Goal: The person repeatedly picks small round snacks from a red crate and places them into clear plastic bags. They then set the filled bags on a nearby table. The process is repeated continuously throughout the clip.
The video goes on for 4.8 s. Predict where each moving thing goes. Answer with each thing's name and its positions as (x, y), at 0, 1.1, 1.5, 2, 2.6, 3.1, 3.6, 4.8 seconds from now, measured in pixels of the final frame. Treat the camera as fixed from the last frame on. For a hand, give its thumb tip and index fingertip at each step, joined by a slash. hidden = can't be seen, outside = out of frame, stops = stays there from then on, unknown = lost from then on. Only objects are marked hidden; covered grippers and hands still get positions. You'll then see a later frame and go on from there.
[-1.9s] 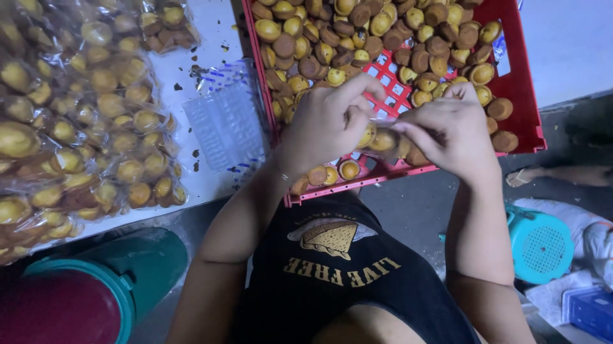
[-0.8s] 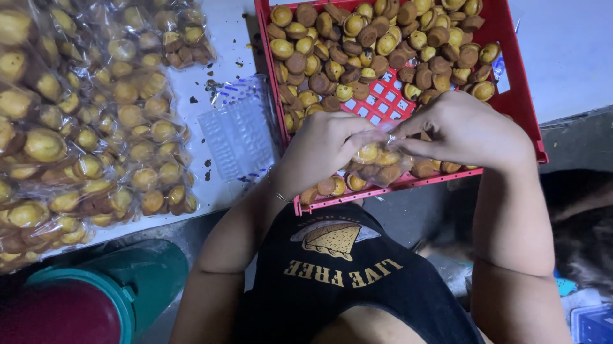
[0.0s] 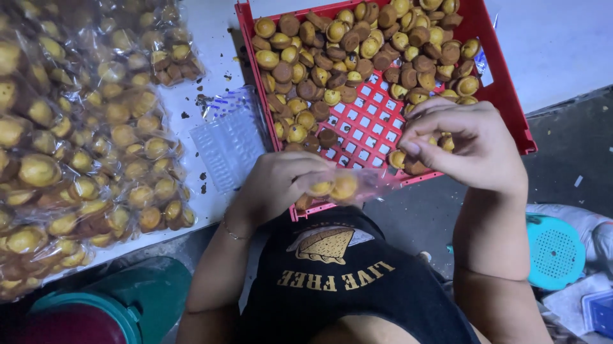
clear plastic bag of snacks: (340, 186) (153, 67) (164, 71) (170, 73) stops
clear plastic snack bag: hidden hidden hidden (231, 146) (419, 181) (407, 192) (425, 204) (385, 206)
handful of small round snacks: hidden hidden hidden hidden hidden (463, 95) (430, 141) (406, 100)
left hand: (322, 172)/(333, 170) (163, 70)/(168, 82) (180, 93)/(158, 58) (231, 161)/(238, 157) (396, 203)/(397, 191) (375, 197)/(380, 187) (392, 225)/(409, 203) (354, 199)/(373, 189)
right hand: (403, 146)/(403, 146) (491, 221)/(485, 218) (505, 240)/(508, 230) (419, 197)/(415, 193) (434, 155)/(431, 161) (465, 114)/(460, 100) (436, 149)/(426, 132) (415, 113)/(401, 100)

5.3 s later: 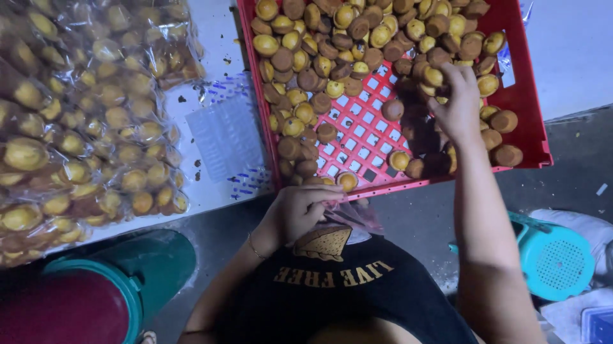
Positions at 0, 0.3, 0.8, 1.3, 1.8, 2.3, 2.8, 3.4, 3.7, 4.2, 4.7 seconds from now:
clear plastic snack bag: (352, 216) (346, 215) (362, 210) (372, 162) (387, 151) (369, 141) (406, 107) (358, 154) (365, 155) (374, 154) (371, 143)
handful of small round snacks: (431, 80) (405, 96) (331, 121) (380, 108) (390, 147) (367, 140) (404, 108) (374, 141) (362, 154) (372, 153) (371, 142)
left hand: (322, 202)/(344, 196) (316, 203)/(342, 195) (342, 203)/(365, 189) (351, 151)/(360, 135) (385, 158)/(387, 126) (419, 173)/(419, 163) (398, 160)/(411, 136) (356, 152)/(363, 143) (343, 152)/(364, 142) (359, 152)/(383, 128) (359, 146)/(391, 118)
right hand: (425, 97)/(434, 65) (395, 116)/(409, 87) (334, 135)/(334, 106) (380, 138)/(385, 90) (393, 162)/(384, 146) (388, 149)/(384, 98) (387, 139)/(432, 81) (366, 169)/(365, 168) (402, 130)/(422, 121) (383, 149)/(381, 141) (371, 156)/(376, 137)

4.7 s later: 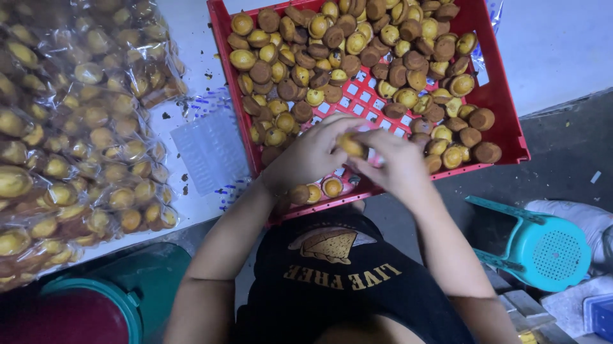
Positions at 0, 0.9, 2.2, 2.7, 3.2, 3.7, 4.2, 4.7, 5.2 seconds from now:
clear plastic snack bag: (351, 147) (152, 92) (160, 101) stops
clear plastic snack bag: hidden (212, 148) (381, 169) (368, 193) (367, 193) (342, 187) (346, 176) (336, 149) (334, 132)
handful of small round snacks: (351, 146) (159, 95) (160, 101) stops
handful of small round snacks: hidden hidden hidden (440, 51) (429, 36) (417, 45) (429, 70) (345, 145) (333, 132)
left hand: (339, 151)/(368, 122) (159, 93)/(156, 104) (371, 182)/(371, 185) (354, 194)/(358, 182) (353, 190)/(359, 178) (324, 183)/(331, 177) (319, 171)/(339, 163) (343, 145)/(353, 128) (369, 154)/(380, 129)
right hand: (353, 159)/(356, 141) (366, 152)/(364, 145) (420, 139)/(417, 143) (451, 62)/(439, 55) (429, 25)/(429, 22) (407, 65)/(417, 32) (414, 83)/(448, 53) (343, 158)/(343, 133) (349, 150)/(348, 139)

